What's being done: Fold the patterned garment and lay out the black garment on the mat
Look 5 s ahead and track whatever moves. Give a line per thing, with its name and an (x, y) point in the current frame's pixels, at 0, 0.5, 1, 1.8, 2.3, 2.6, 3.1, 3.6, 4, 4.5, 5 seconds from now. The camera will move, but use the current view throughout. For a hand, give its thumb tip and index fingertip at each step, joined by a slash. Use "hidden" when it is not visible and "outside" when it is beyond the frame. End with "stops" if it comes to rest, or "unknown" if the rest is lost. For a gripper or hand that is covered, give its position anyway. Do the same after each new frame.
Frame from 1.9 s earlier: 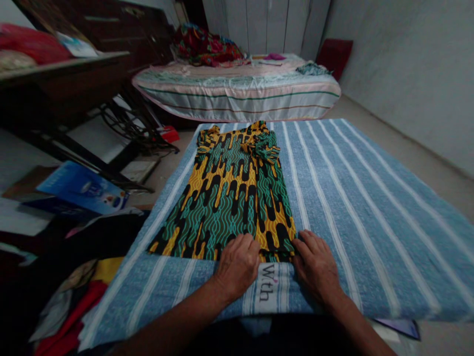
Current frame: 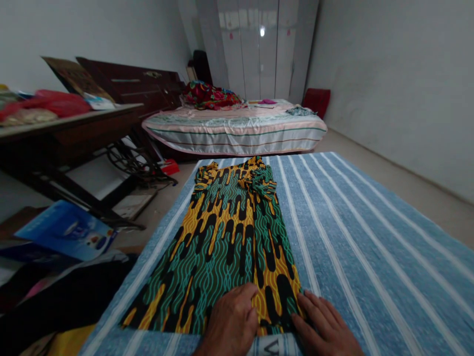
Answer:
green, yellow and black patterned garment: (228, 235) (227, 234) (225, 226) (226, 223) stops
left hand: (247, 313)/(259, 301) (248, 317)/(256, 313) (245, 283)/(247, 288) (254, 216)/(253, 216) (255, 211)/(255, 205) (266, 216)/(268, 209) (262, 220)/(267, 209) stops
right hand: (307, 328)/(293, 318) (295, 312)/(288, 303) (256, 279)/(255, 250) (251, 283)/(252, 251) (250, 279)/(253, 250) (250, 279)/(252, 249) (280, 216)/(279, 217) (276, 206)/(276, 209) (271, 207)/(272, 208) (274, 209)/(273, 208) (275, 209)/(274, 210)

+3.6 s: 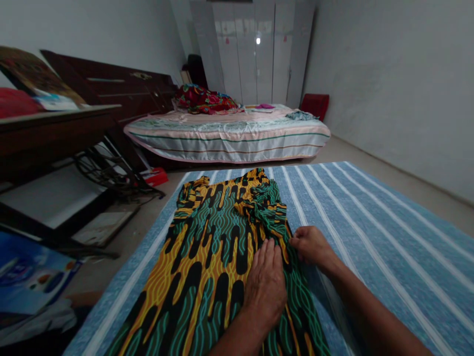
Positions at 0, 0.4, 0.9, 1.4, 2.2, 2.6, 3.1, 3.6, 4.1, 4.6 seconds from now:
green, yellow and black patterned garment: (221, 265) (221, 266) (221, 268) (221, 268) (221, 268) (220, 268) (224, 267) (225, 266) (225, 262) (225, 255)
left hand: (274, 269)/(279, 248) (275, 268)/(277, 246) (276, 269)/(277, 248) (277, 267)/(276, 250) (276, 267)/(276, 249) (275, 267)/(276, 246) (254, 246)/(259, 238) (248, 224)/(248, 228) (246, 224)/(242, 221) (252, 227)/(254, 229)
right hand: (291, 242)/(292, 248) (284, 244)/(286, 245) (289, 247)/(288, 246) (290, 247)/(290, 249) (292, 247)/(293, 254) (276, 243)/(275, 251) (273, 250)/(267, 254) (274, 252)/(267, 253) (271, 252)/(263, 243) (270, 253)/(261, 248)

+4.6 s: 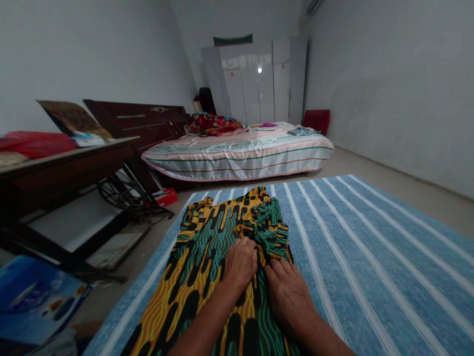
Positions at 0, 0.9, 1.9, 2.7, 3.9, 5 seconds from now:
green, yellow and black patterned garment: (226, 282) (225, 272) (227, 263) (231, 260) (232, 266) (232, 267)
left hand: (253, 250)/(256, 252) (273, 235)/(267, 226) (272, 235)/(267, 226) (269, 197)/(271, 197) (274, 194)/(273, 194) (273, 197)/(276, 197)
right hand: (273, 280)/(264, 274) (275, 282)/(265, 270) (274, 214)/(271, 214) (269, 216)/(266, 213) stops

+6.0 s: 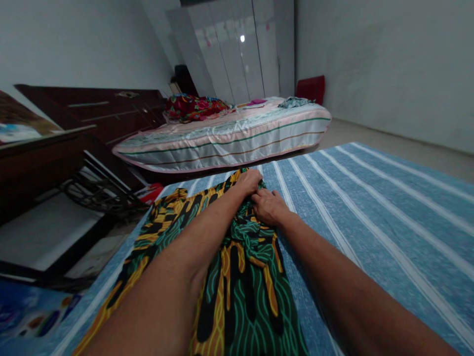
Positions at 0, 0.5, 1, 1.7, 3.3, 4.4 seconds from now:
left hand: (257, 183)/(260, 183) (248, 198)/(246, 198) (254, 246)/(251, 244) (188, 214)/(190, 217) unknown

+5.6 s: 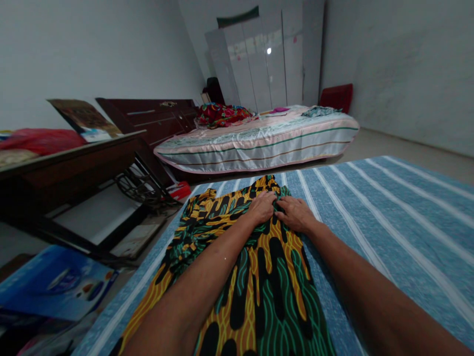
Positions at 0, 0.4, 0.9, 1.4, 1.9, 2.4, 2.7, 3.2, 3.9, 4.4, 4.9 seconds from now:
left hand: (270, 206)/(277, 202) (274, 202)/(279, 200) (274, 204)/(278, 202) (274, 205)/(280, 203) (275, 204)/(280, 204) (273, 203)/(279, 203) (273, 202)/(278, 201) (276, 203)/(278, 200) (272, 198)/(274, 195) (281, 187)/(278, 184) (283, 191)/(282, 189)
right hand: (276, 213)/(276, 208) (276, 213)/(276, 206) (280, 207)/(279, 206) (285, 189)/(283, 186) (290, 187)/(288, 188) (290, 184)/(290, 186) (293, 180)/(292, 181) (292, 185)/(296, 186) (292, 192)/(293, 195) (290, 190)/(291, 192) (289, 189)/(290, 191)

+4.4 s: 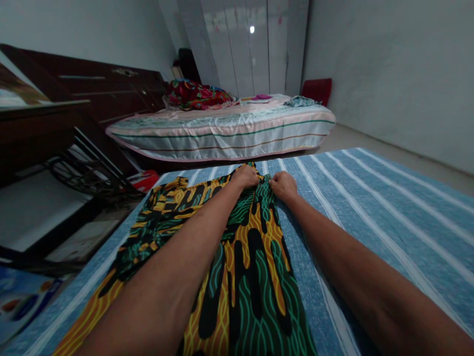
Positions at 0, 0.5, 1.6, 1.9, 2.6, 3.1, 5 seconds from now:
green, yellow and black patterned garment: (203, 267) (202, 267) (205, 273) (204, 273) (206, 274) (205, 278) (210, 281)
left hand: (261, 177)/(258, 175) (263, 182)/(262, 180) (268, 174)/(269, 170) (265, 174)/(266, 169) (260, 180)/(260, 177) (258, 181)/(254, 178) unknown
right hand: (271, 181)/(271, 184) (270, 180)/(271, 182) (264, 267)/(270, 249) (261, 270)/(269, 252) (262, 272)/(267, 251) (263, 271)/(267, 251) (247, 200)/(255, 191)

